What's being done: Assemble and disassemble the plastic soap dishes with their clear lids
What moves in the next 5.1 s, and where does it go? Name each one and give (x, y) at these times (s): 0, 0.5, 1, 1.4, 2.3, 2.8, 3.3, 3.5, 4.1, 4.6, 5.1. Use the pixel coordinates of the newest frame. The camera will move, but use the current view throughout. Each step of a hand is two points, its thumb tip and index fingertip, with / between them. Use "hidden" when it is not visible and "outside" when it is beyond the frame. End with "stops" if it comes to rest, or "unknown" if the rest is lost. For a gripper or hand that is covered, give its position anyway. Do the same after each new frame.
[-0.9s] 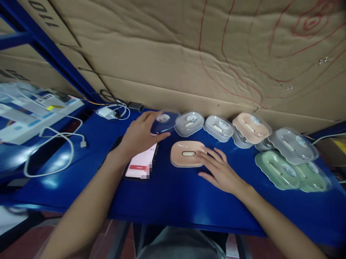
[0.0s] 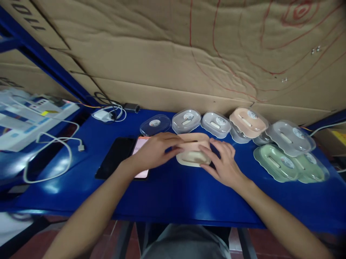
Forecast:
peach slotted soap tray: (192, 140) (150, 111) (140, 120) stops
cream soap dish base: (192, 156) (192, 156) (190, 152) (179, 132) (140, 112) stops
clear soap dish lid: (187, 120) (187, 120) (187, 120) (187, 120) (187, 119) (188, 132) (184, 130) stops
grey slotted soap tray: (186, 123) (186, 123) (186, 123) (186, 123) (188, 123) (203, 153) (202, 149) (199, 147) (190, 134) (179, 124) (182, 121)
cream soap dish base: hidden hidden hidden hidden hidden hidden hidden (196, 162) (197, 153) (194, 161) (193, 145)
left hand: (182, 149)/(185, 147) (148, 122)/(147, 118) (181, 152)/(184, 144) (168, 136)/(170, 133) (186, 137)/(183, 122) (184, 138)/(181, 137) (201, 166)/(205, 158) (197, 159)/(202, 153) (182, 145)/(191, 140) (176, 136)/(184, 129) (195, 163)/(198, 156)
right hand: (202, 164)/(199, 148) (199, 169)/(192, 162) (200, 165)/(194, 160) (203, 164)/(197, 149) (202, 163)/(196, 155) (200, 167)/(194, 154) (206, 160)/(202, 145) (203, 163)/(199, 146) (200, 167)/(192, 155) (198, 175)/(190, 161) (205, 159)/(201, 156)

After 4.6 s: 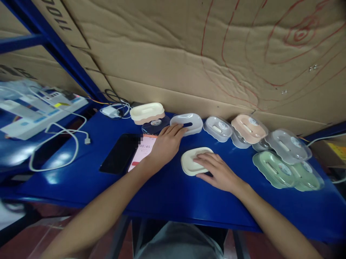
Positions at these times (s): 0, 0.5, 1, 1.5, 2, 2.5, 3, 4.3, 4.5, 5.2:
cream soap dish base: (196, 161) (196, 145) (190, 131) (175, 118) (177, 117) (184, 116) stops
clear soap dish lid: (218, 127) (218, 127) (218, 127) (220, 135) (218, 136) (206, 151) (215, 127) (215, 127) (215, 127) hidden
grey slotted soap tray: (217, 130) (217, 130) (217, 130) (219, 137) (217, 139) (201, 158) (205, 155) (222, 129) stops
cream soap dish base: hidden hidden hidden hidden hidden hidden hidden (202, 158) (205, 155) (217, 143)
left hand: (180, 136)/(188, 130) (197, 164)/(200, 157) (180, 140)/(186, 142) (173, 127)/(175, 129) (171, 128)/(177, 127) (192, 152)/(200, 143) (194, 166)/(196, 161) (195, 166)/(197, 164) (199, 163)/(200, 159) (197, 159)/(206, 149)
right hand: (198, 175)/(192, 161) (207, 160)/(203, 157) (220, 148)/(224, 135) (215, 150)/(222, 143) (216, 149)/(221, 136) (209, 160)/(208, 146) (211, 158)/(208, 151) (210, 161)/(203, 153) (207, 167)/(200, 160) (220, 151)/(216, 146)

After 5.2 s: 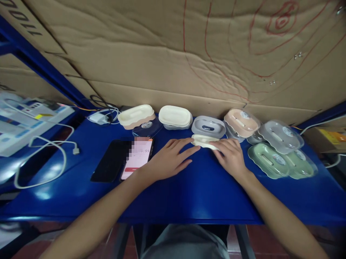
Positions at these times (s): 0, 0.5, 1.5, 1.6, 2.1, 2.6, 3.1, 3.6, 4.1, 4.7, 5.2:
cream soap dish base: (207, 142) (212, 134) (214, 148) (214, 148) (214, 148) (214, 148) (214, 148) (214, 148) (214, 148) (214, 148) (215, 136)
clear soap dish lid: (243, 121) (243, 121) (242, 120) (241, 120) (242, 118) (189, 152) (182, 137) (176, 135) stops
peach slotted soap tray: (241, 124) (241, 124) (240, 123) (239, 122) (240, 121) (189, 156) (187, 158) (189, 158) (189, 147) stops
cream soap dish base: hidden hidden hidden hidden hidden hidden hidden (188, 170) (186, 160) (186, 162) (194, 170)
left hand: (190, 159)/(199, 148) (190, 161)/(196, 155) (190, 167)/(193, 165) (190, 167)/(193, 164) (191, 167)/(196, 162) (186, 167)/(194, 142) (181, 150)/(181, 133) (185, 153)/(187, 140) (185, 153)/(187, 153) (185, 150)/(186, 150) (185, 152)/(185, 152)
right hand: (214, 148)/(209, 144) (217, 143)/(214, 137) (240, 131)/(253, 118) (238, 131)/(252, 118) (240, 130)/(253, 117) (199, 168)/(197, 149) (196, 172)/(191, 156) (196, 171)/(193, 161) (198, 166)/(192, 159) (195, 169)/(194, 169) (207, 155)/(204, 152)

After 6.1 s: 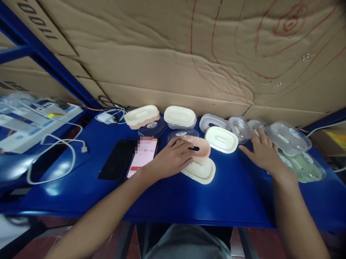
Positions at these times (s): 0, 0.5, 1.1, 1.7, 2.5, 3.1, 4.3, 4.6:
clear soap dish lid: (240, 127) (238, 127) (238, 128) (234, 126) (233, 126) (230, 126) hidden hidden
grey slotted soap tray: (238, 130) (236, 131) (236, 131) (233, 129) (234, 131) (236, 132) (224, 126) (225, 125)
right hand: (239, 145)/(249, 131) (235, 143)/(240, 128) (241, 134)/(242, 126) (234, 139)/(240, 122) (233, 141)/(240, 126) (236, 135)/(243, 130) (229, 141)/(225, 130) (239, 140)/(228, 128)

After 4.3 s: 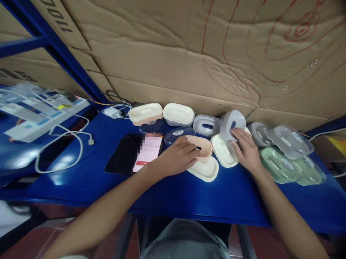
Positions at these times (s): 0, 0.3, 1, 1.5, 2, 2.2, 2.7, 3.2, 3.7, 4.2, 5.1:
cream soap dish base: (247, 134) (246, 136) (251, 147) stops
clear soap dish lid: (291, 140) (291, 140) (284, 138) (278, 134) (242, 130) (212, 148) (214, 142) (215, 123) (231, 139) stops
grey slotted soap tray: (289, 143) (289, 143) (283, 140) (277, 136) (241, 132) (211, 151) (213, 147) (208, 139) (204, 132) (198, 126) (198, 126)
left hand: (196, 159)/(199, 154) (196, 159)/(199, 154) (197, 158)/(199, 154) (197, 158)/(199, 154) (206, 169)/(207, 132) (207, 169)/(201, 124) (207, 166)/(205, 131) (202, 155)/(203, 146) (201, 155)/(206, 145) (200, 155)/(204, 152) (198, 154)/(202, 153)
right hand: (233, 141)/(229, 130) (242, 141)/(232, 129) (263, 136)/(279, 125) (271, 136)/(286, 127) (241, 145)/(256, 125) (212, 166)/(218, 147) (217, 157)/(221, 136) (223, 147)/(226, 132) (262, 134)/(263, 126) (258, 140)/(270, 131) (270, 131)/(274, 128)

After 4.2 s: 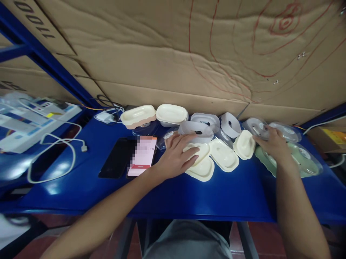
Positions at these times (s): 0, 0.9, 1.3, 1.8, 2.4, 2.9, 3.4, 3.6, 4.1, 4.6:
cream soap dish base: (197, 153) (199, 153) (199, 164) stops
clear soap dish lid: (258, 128) (259, 125) (240, 121) (205, 141) (220, 130) (217, 127) (217, 127) (217, 127) (217, 127) hidden
grey slotted soap tray: (257, 130) (257, 128) (239, 126) (202, 145) (202, 147) (200, 145) (202, 142) (203, 141) (208, 135) (216, 126)
left hand: (195, 155)/(198, 152) (193, 154)/(197, 153) (199, 158)/(200, 142) (202, 165)/(195, 130) (201, 166)/(197, 153) (201, 166)/(196, 152) (199, 162)/(200, 145) (198, 160)/(201, 143) (196, 154)/(201, 137) (203, 170)/(205, 156)
right hand: (254, 136)/(265, 127) (265, 127)/(269, 124) (252, 133)/(256, 120) (215, 159)/(218, 137) (221, 143)/(226, 125) (215, 154)/(214, 140) (208, 156)/(203, 147) (210, 155)/(203, 147) (217, 149)/(212, 140) (224, 141)/(220, 133)

